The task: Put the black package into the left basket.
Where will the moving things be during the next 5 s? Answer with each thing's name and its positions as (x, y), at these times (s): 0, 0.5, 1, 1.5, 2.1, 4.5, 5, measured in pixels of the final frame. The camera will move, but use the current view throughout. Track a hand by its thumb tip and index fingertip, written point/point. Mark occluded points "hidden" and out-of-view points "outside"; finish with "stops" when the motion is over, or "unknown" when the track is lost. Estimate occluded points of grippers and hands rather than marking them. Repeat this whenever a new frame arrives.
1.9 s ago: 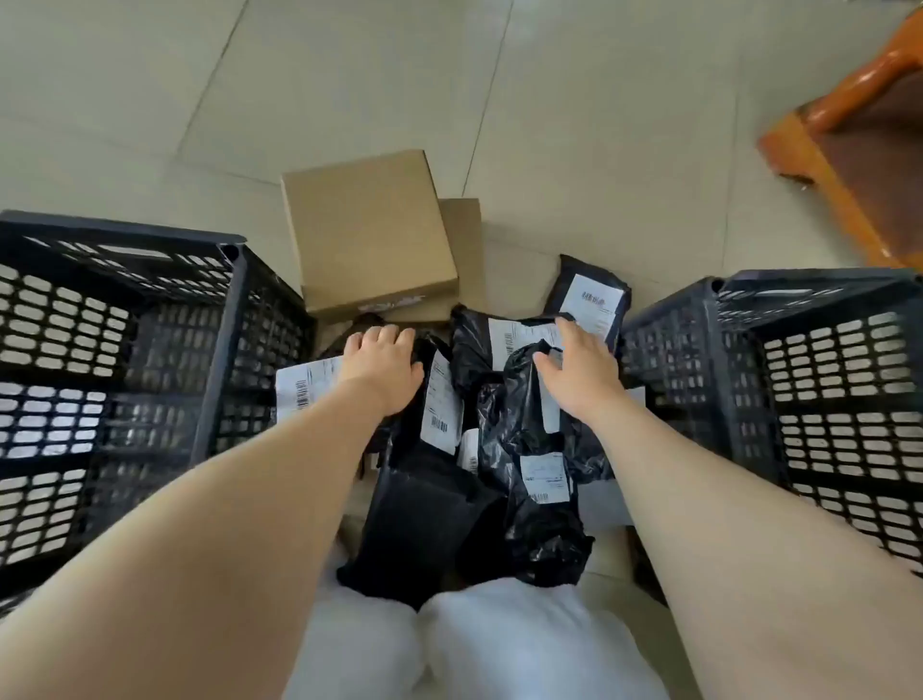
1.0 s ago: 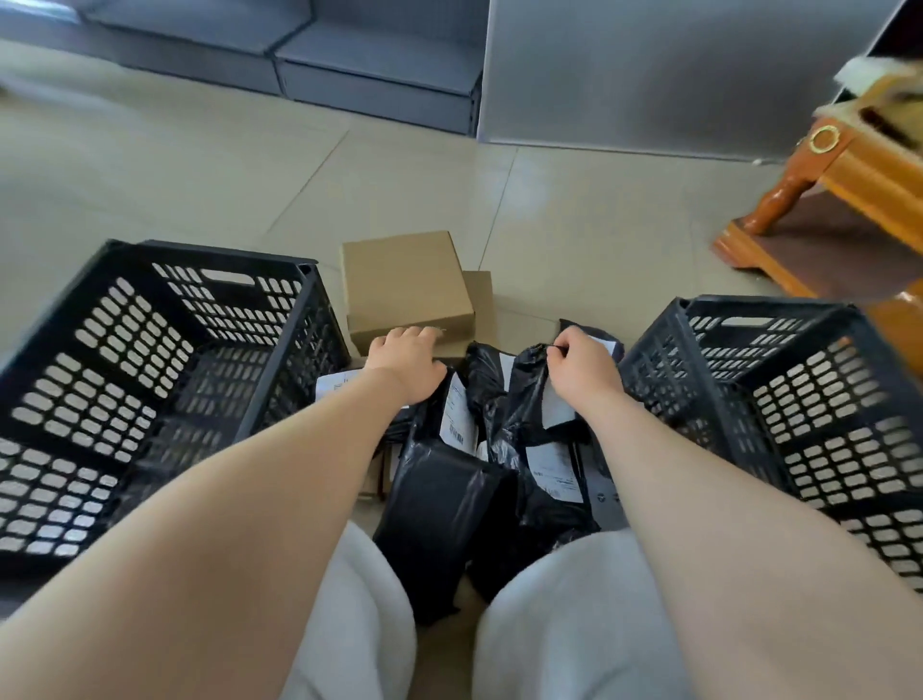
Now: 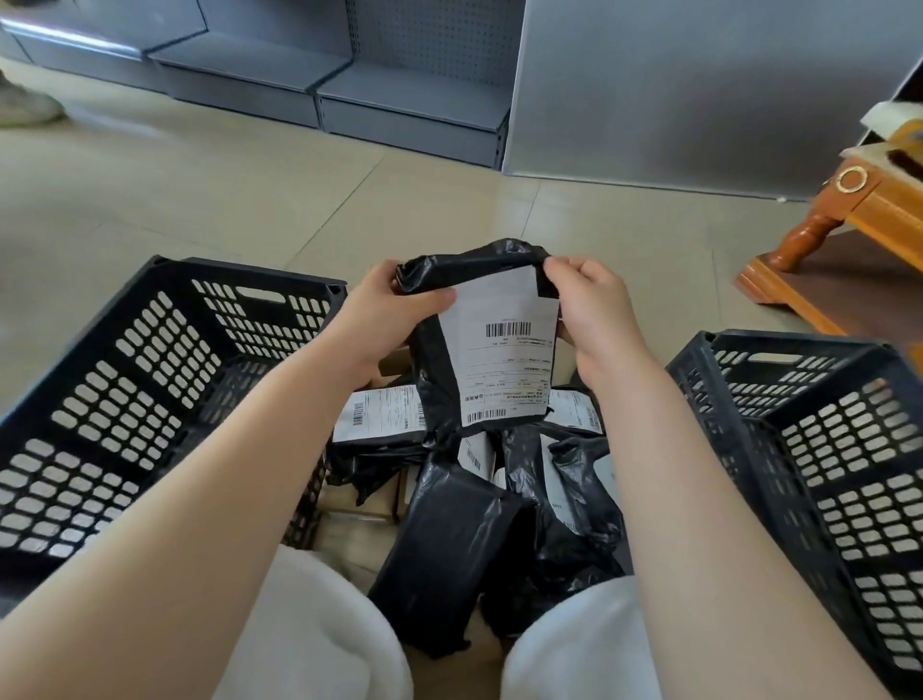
black plastic package with white label: (486, 341) (440, 261) (492, 279) (484, 296) (451, 303) hidden hidden
left hand: (452, 290)/(427, 273) (395, 268)/(381, 272) (451, 313)/(446, 314) (421, 256)/(395, 251) (436, 292)/(436, 287) unknown
right hand: (546, 262)/(541, 267) (530, 295)/(543, 311) (527, 295)/(519, 315) (540, 283)/(535, 288) (517, 305)/(500, 293) (263, 441)/(271, 409) (269, 440)/(271, 402)

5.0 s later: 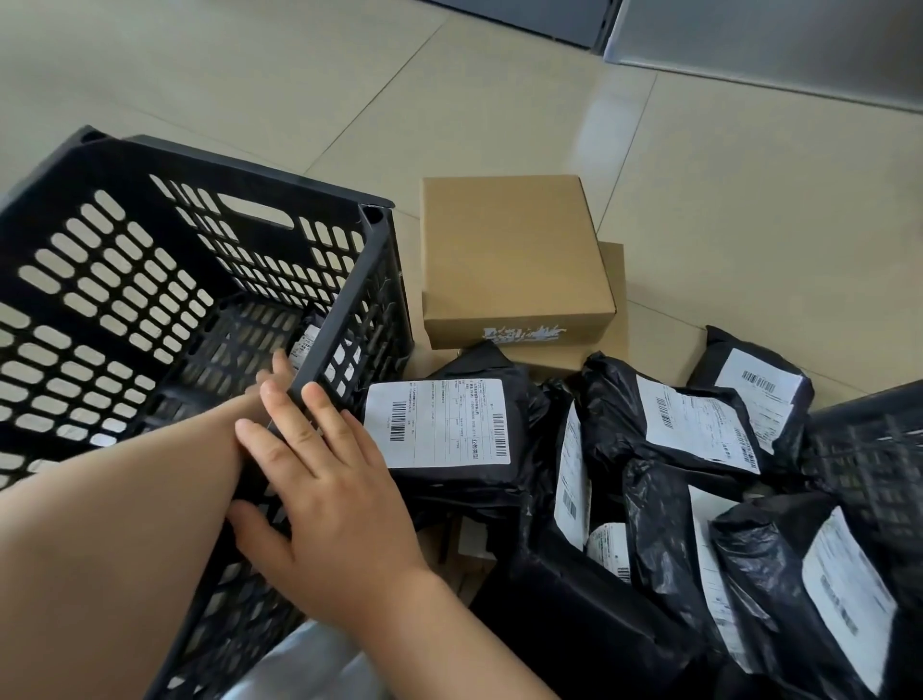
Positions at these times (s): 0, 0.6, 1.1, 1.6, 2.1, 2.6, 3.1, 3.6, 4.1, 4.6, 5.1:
boxy black plastic package with white label: (584, 628) (584, 628) (584, 628) (584, 628) outside outside (638, 634) (694, 607) (755, 530) (881, 456) (784, 439)
right hand: (242, 498)/(253, 416) (301, 451)/(322, 372) (555, 338)/(572, 269) (858, 389)/(815, 324) (829, 386)/(799, 333) (834, 396)/(821, 340) (751, 558)/(770, 409) (740, 561)/(715, 425) (853, 411)/(889, 380) outside outside/(908, 378)

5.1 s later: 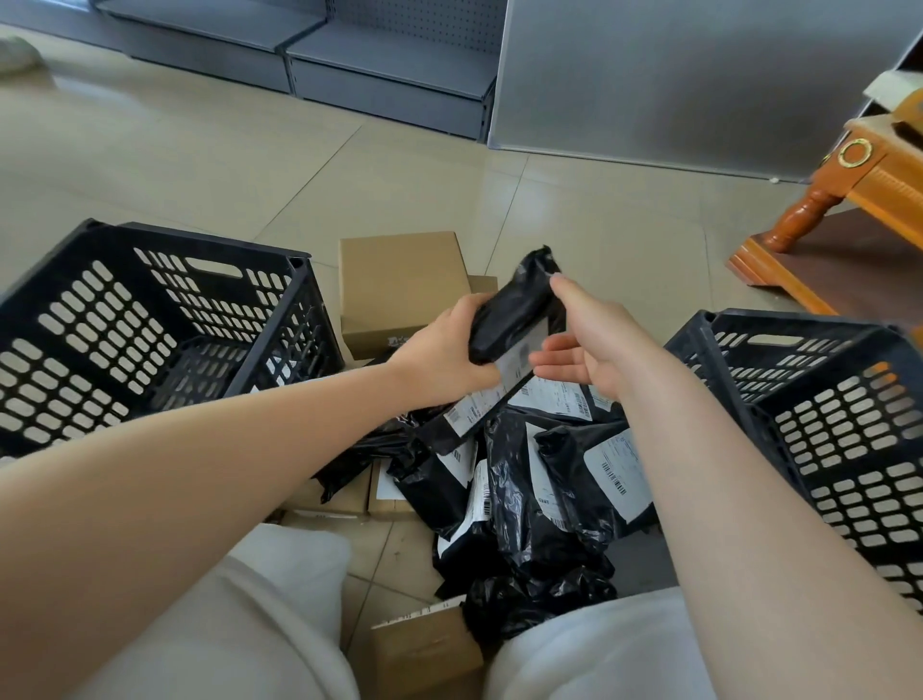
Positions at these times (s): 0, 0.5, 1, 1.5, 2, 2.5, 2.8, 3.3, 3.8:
boxy black plastic package with white label: (498, 346) (467, 315) (468, 325) (499, 327) (464, 345) (451, 367) (443, 306) (356, 260) (177, 252)
left hand: (498, 367)/(491, 296) (438, 295)/(443, 298) (436, 298)/(451, 313) (459, 378)/(453, 384) (441, 327)/(429, 269) (436, 315)/(417, 253) (434, 308)/(431, 324) (368, 279)/(363, 276) (163, 260)/(169, 261)
right hand: (549, 279)/(554, 313) (522, 297)/(553, 320) (493, 325)/(489, 336) (513, 334)/(507, 337) (534, 349)/(576, 286) (479, 390)/(484, 362) (455, 326)/(454, 318) (382, 295)/(411, 307) (241, 384)/(243, 322)

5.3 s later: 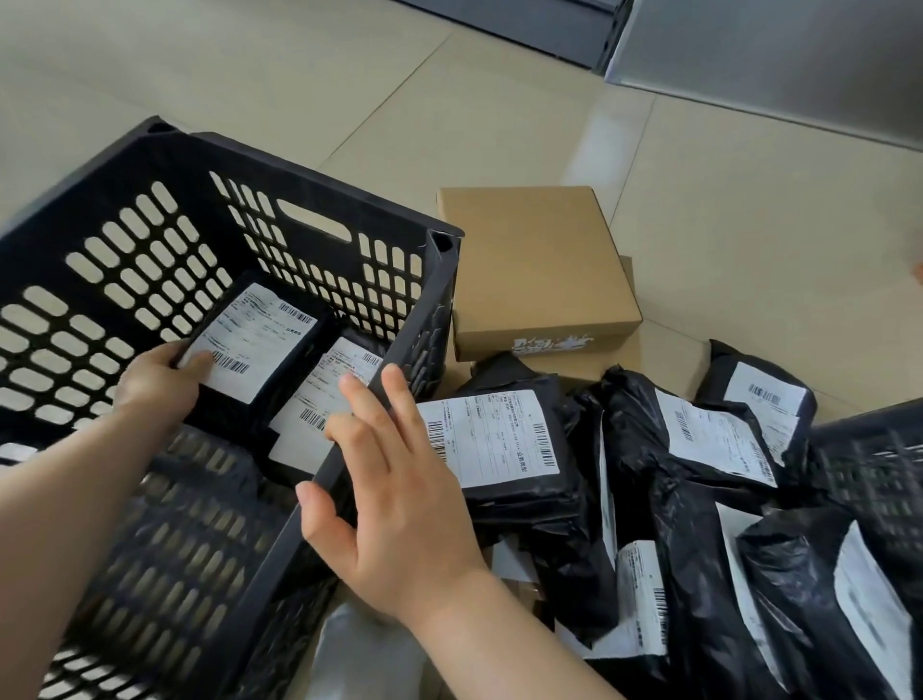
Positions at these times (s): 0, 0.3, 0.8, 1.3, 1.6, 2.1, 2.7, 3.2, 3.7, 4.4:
boxy black plastic package with white label: (248, 351) (265, 358) (274, 352) (262, 380) stops
flat black plastic package with white label: (493, 445) (493, 445) (493, 445) (493, 445) (493, 445) (493, 445) (505, 443) (494, 496) (541, 491) (754, 352)
left hand: (208, 349)/(198, 345) (271, 388)/(211, 348) (280, 385)/(221, 331) (324, 314)/(279, 267) (406, 273)/(377, 204) (526, 375)/(522, 333) (446, 445)/(471, 394) (459, 451)/(452, 448) (507, 436)/(484, 426) (631, 283)/(619, 282)
right hand: (310, 475)/(335, 424) (311, 475)/(332, 424) (308, 479)/(331, 422) (343, 492)/(376, 380) (517, 491)/(533, 376) (736, 515)/(729, 392) (793, 471)/(736, 387) (794, 483)/(733, 403) (830, 491)/(738, 403) (893, 295)/(852, 321)

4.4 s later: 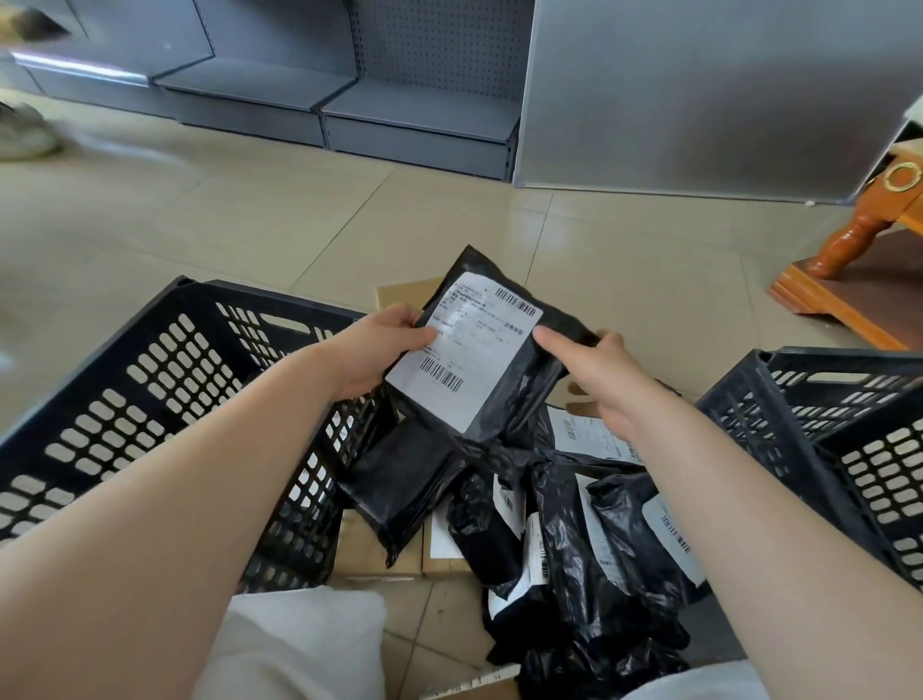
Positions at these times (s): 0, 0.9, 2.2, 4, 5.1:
flat black plastic package with white label: (480, 358) (347, 360) (226, 538) (240, 566) (223, 577)
left hand: (435, 335)/(435, 335) (299, 382)/(308, 370) (198, 563)/(201, 548) (222, 577)/(219, 554) (398, 420)/(399, 387)
right hand: (527, 323)/(576, 337) (429, 337)/(440, 336) (288, 503)/(268, 470) (287, 498)/(267, 468) (505, 462)/(499, 422)

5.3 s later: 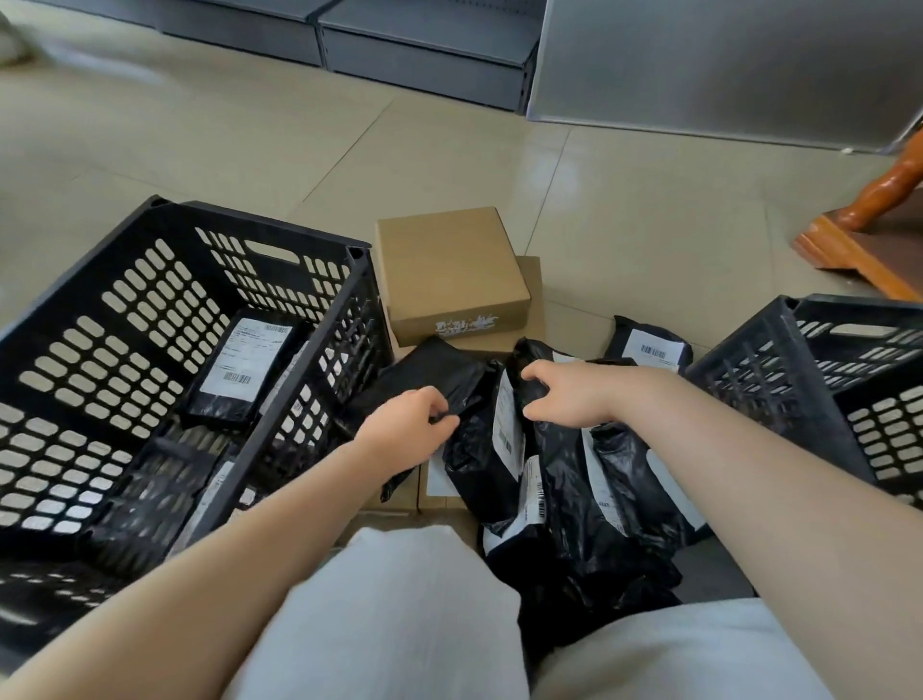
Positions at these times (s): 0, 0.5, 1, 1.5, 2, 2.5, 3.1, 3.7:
black plastic package with white label: (487, 445) (487, 445) (489, 447) (471, 440) (464, 389) (484, 351) (463, 316) (329, 270)
left hand: (458, 415)/(448, 406) (458, 446)/(442, 453) (457, 439)/(447, 443) (430, 410)/(426, 404) (388, 395)/(407, 370) (391, 390)/(423, 362) (417, 358)/(418, 345) (264, 313)/(268, 295)
right hand: (531, 407)/(524, 371) (539, 421)/(538, 390) (548, 419)/(544, 375) (549, 424)/(550, 384) (523, 402)/(539, 412) (498, 351)/(491, 365) (460, 313)/(480, 322) (362, 293)/(375, 324)

